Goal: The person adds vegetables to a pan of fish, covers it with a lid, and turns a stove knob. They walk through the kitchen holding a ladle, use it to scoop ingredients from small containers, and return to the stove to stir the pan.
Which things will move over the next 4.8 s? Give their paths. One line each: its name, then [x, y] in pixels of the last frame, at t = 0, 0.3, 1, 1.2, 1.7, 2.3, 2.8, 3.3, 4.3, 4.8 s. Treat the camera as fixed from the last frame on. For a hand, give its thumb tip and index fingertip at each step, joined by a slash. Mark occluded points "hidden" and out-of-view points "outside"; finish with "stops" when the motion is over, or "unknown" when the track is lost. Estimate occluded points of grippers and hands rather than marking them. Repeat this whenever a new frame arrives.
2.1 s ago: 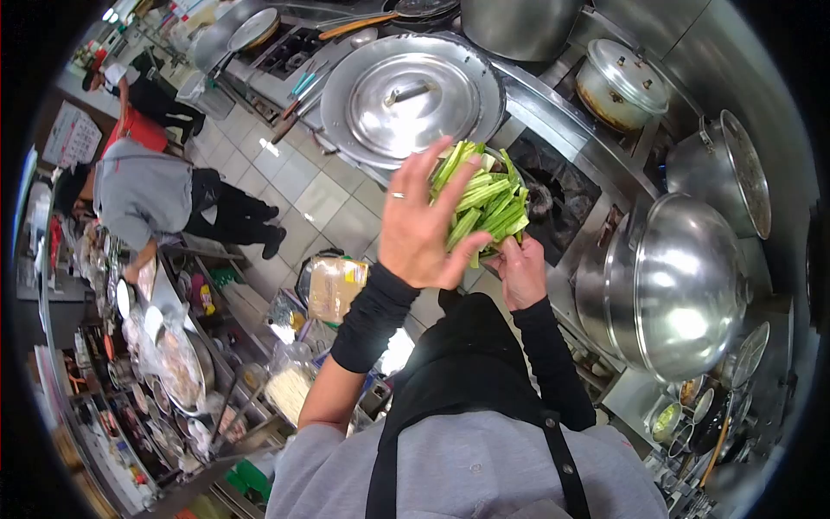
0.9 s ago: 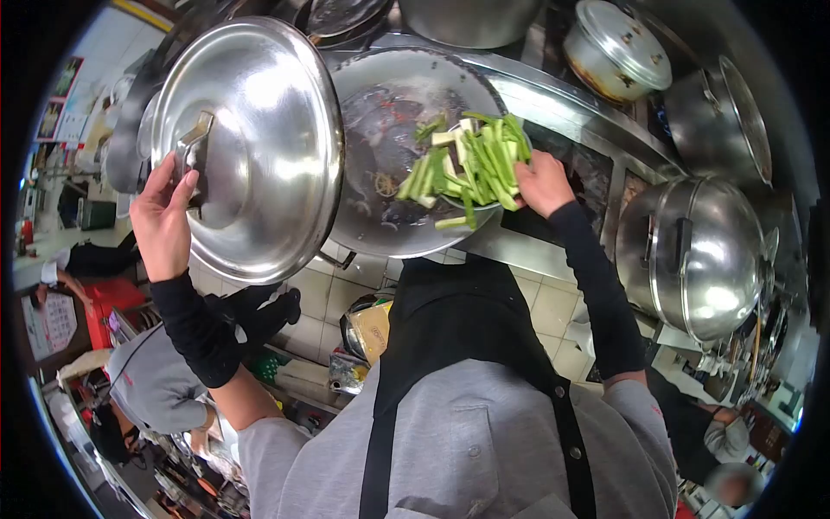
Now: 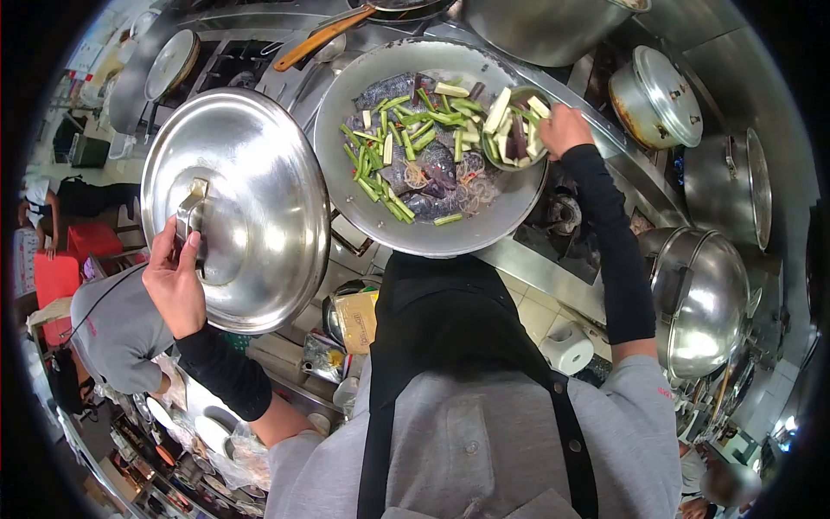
small steel bowl: [517, 128] [493, 157] [491, 100] [524, 108] [615, 195] [607, 234] [600, 256] [564, 289] [488, 423] [441, 411]
steel wok lid: [235, 211] [247, 200] [276, 164] [300, 146] [432, 139] [440, 146] [433, 152] stops
cut green vegetables and eggplant: [447, 132] [446, 146] [439, 149] [460, 154] hidden hidden hidden hidden hidden hidden
left hand: [192, 237]/[178, 216] [204, 224]/[189, 201] [232, 169]/[222, 143] [260, 147]/[250, 118] [432, 118]/[426, 100] [450, 138]/[449, 122] [393, 142]/[398, 111] [506, 341]/[513, 326] [512, 453]/[513, 447] [460, 421]/[462, 422]
right hand: [547, 121]/[552, 126] [521, 143]/[528, 144] [505, 110]/[511, 109] [555, 116]/[562, 116] [636, 227]/[632, 228] [621, 266]/[616, 266] [610, 291]/[605, 292] [585, 305]/[581, 303] [510, 415]/[508, 410] [457, 402]/[461, 398]

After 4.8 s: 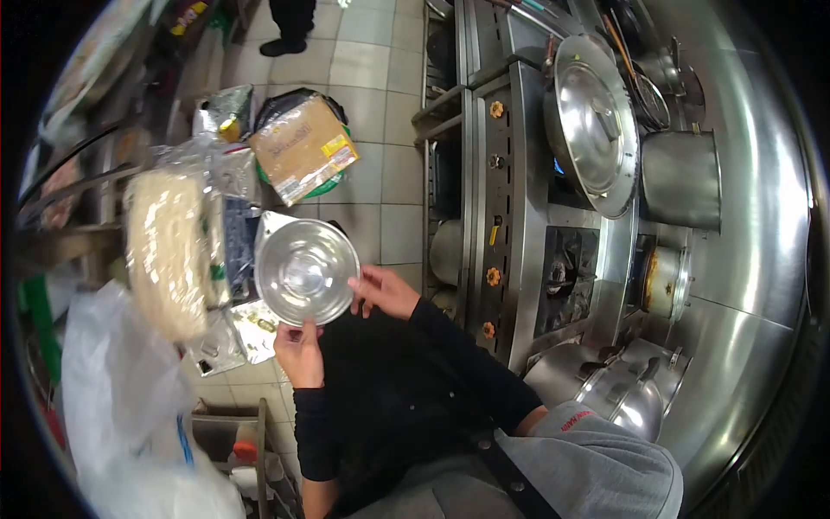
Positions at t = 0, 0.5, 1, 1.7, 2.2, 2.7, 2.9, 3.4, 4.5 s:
small steel bowl: [307, 271] [325, 213] [316, 229] [320, 222] [321, 223] [317, 225] [316, 231] [298, 275] [494, 16]
left hand: [307, 316]/[307, 321] [317, 245]/[316, 251] [309, 257]/[309, 260] [313, 249]/[314, 251] [314, 250]/[315, 252] [310, 252]/[311, 256] [310, 263]/[310, 266] [286, 331]/[286, 340] [460, 21]/[462, 25]
right hand: [352, 282]/[352, 287] [496, 106]/[483, 110] [507, 107]/[494, 108] [506, 106]/[495, 107] [506, 105]/[492, 109] [460, 140]/[449, 144] [429, 180]/[419, 183] [428, 268]/[417, 267] [657, 176]/[654, 187]

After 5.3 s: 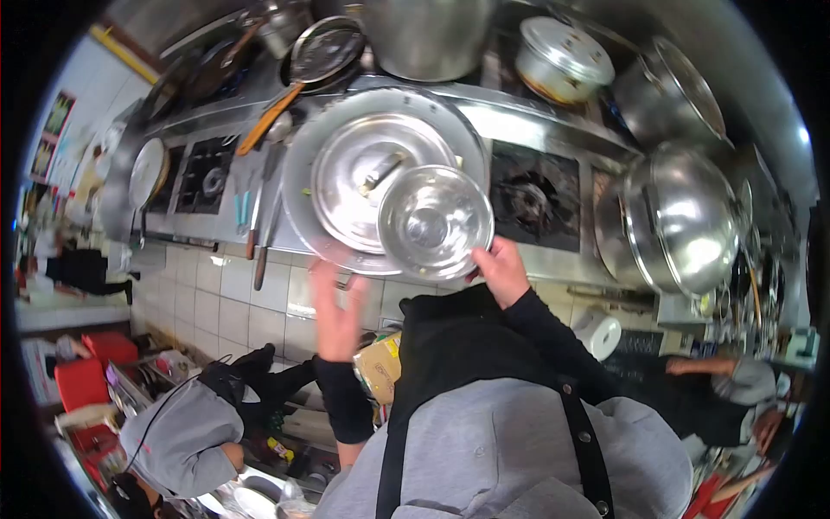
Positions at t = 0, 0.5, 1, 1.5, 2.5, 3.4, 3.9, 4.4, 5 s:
small steel bowl: [434, 222] [548, 226] [544, 221] [557, 216] [566, 213] [577, 211] [596, 232] [592, 266] [597, 295]
large gray wok: [383, 179] [383, 179] [383, 179] [383, 179] [404, 181] [428, 176] [461, 179] [478, 183] [478, 176]
left hand: [356, 279]/[332, 254] [317, 257]/[281, 248] [309, 274]/[300, 273] [286, 270]/[283, 274] [357, 293]/[352, 291] [434, 286]/[436, 282] [485, 269]/[488, 255] [493, 261]/[496, 255] [550, 295]/[558, 287]
right hand: [472, 248]/[465, 249] [569, 258]/[561, 257] [572, 250]/[563, 249] [581, 246]/[576, 244] [588, 244]/[583, 242] [598, 241]/[593, 240] [614, 262]/[609, 260] [606, 294]/[599, 291] [609, 324]/[604, 321]

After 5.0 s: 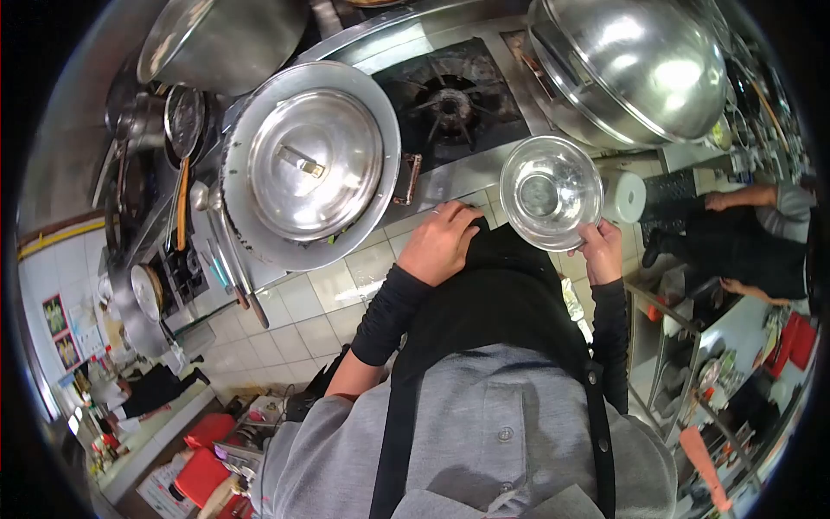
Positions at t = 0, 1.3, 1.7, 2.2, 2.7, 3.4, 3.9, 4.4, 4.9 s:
small steel bowl: [551, 192] [627, 360] [667, 381] [669, 439] [634, 489] [642, 493] [646, 502] [648, 498] [689, 467]
left hand: [472, 230]/[477, 217] [635, 278]/[646, 274] [659, 269]/[661, 261] [651, 391]/[648, 390] [651, 430]/[649, 428] [660, 440]/[659, 436] [666, 430]/[668, 426] [668, 461]/[674, 453] [698, 449]/[697, 443]
right hand: [581, 224]/[573, 221] [613, 365]/[608, 360] [658, 383]/[655, 376] [667, 438]/[668, 433] [634, 486]/[636, 482] [638, 498]/[638, 495] [641, 507]/[641, 505] [644, 501]/[643, 500] [684, 473]/[682, 473]

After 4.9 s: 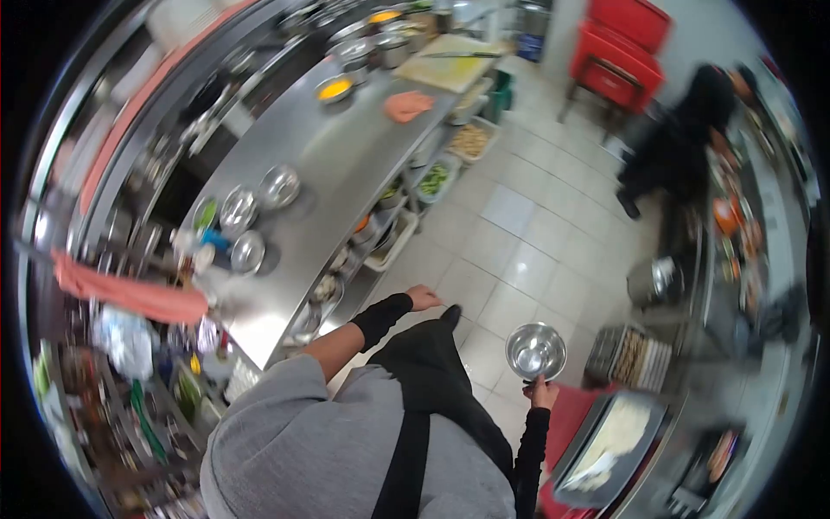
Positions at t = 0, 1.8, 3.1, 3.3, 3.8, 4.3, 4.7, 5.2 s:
left hand: [440, 304]/[435, 299] [543, 70]/[542, 71] [494, 10]/[492, 13] [479, 21]/[478, 24] [455, 14]/[455, 16] outside/[416, 2] outside [391, 1]/[391, 5]
right hand: [538, 373]/[532, 380] [603, 151]/[603, 149] [546, 38]/[548, 40] [531, 26]/[534, 28] outside outside outside outside

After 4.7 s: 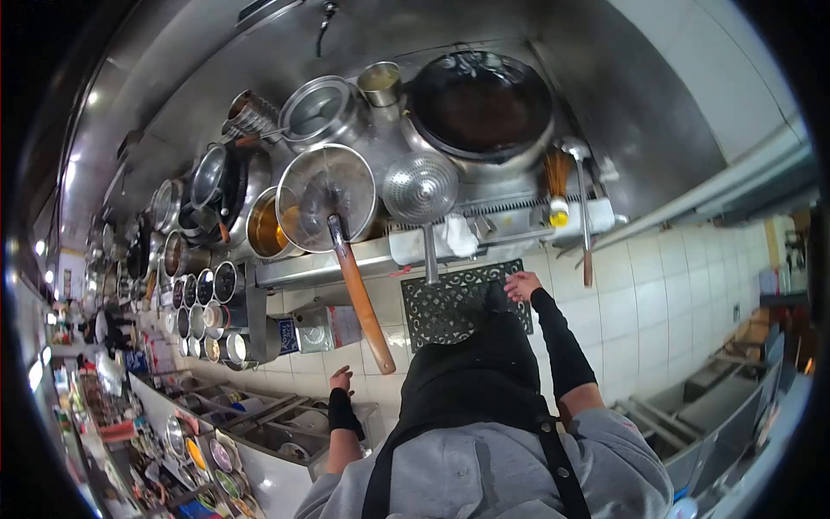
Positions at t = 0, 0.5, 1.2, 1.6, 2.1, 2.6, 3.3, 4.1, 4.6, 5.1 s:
left hand: [350, 370]/[348, 364] [363, 304]/[363, 305] [381, 275]/[388, 278] [378, 276]/[386, 279] [375, 275]/[384, 278] [370, 275]/[380, 279] [241, 109]/[244, 106] [323, 87]/[321, 90] [339, 99]/[333, 98] [473, 202]/[473, 199]
right hand: [509, 279]/[507, 281] [568, 302]/[569, 310] [526, 258]/[533, 265] [381, 110]/[390, 111] [317, 33]/[333, 27] [327, 66]/[328, 67] [321, 68]/[320, 67] [388, 125]/[385, 122] [468, 201]/[474, 201] [521, 264]/[521, 253]

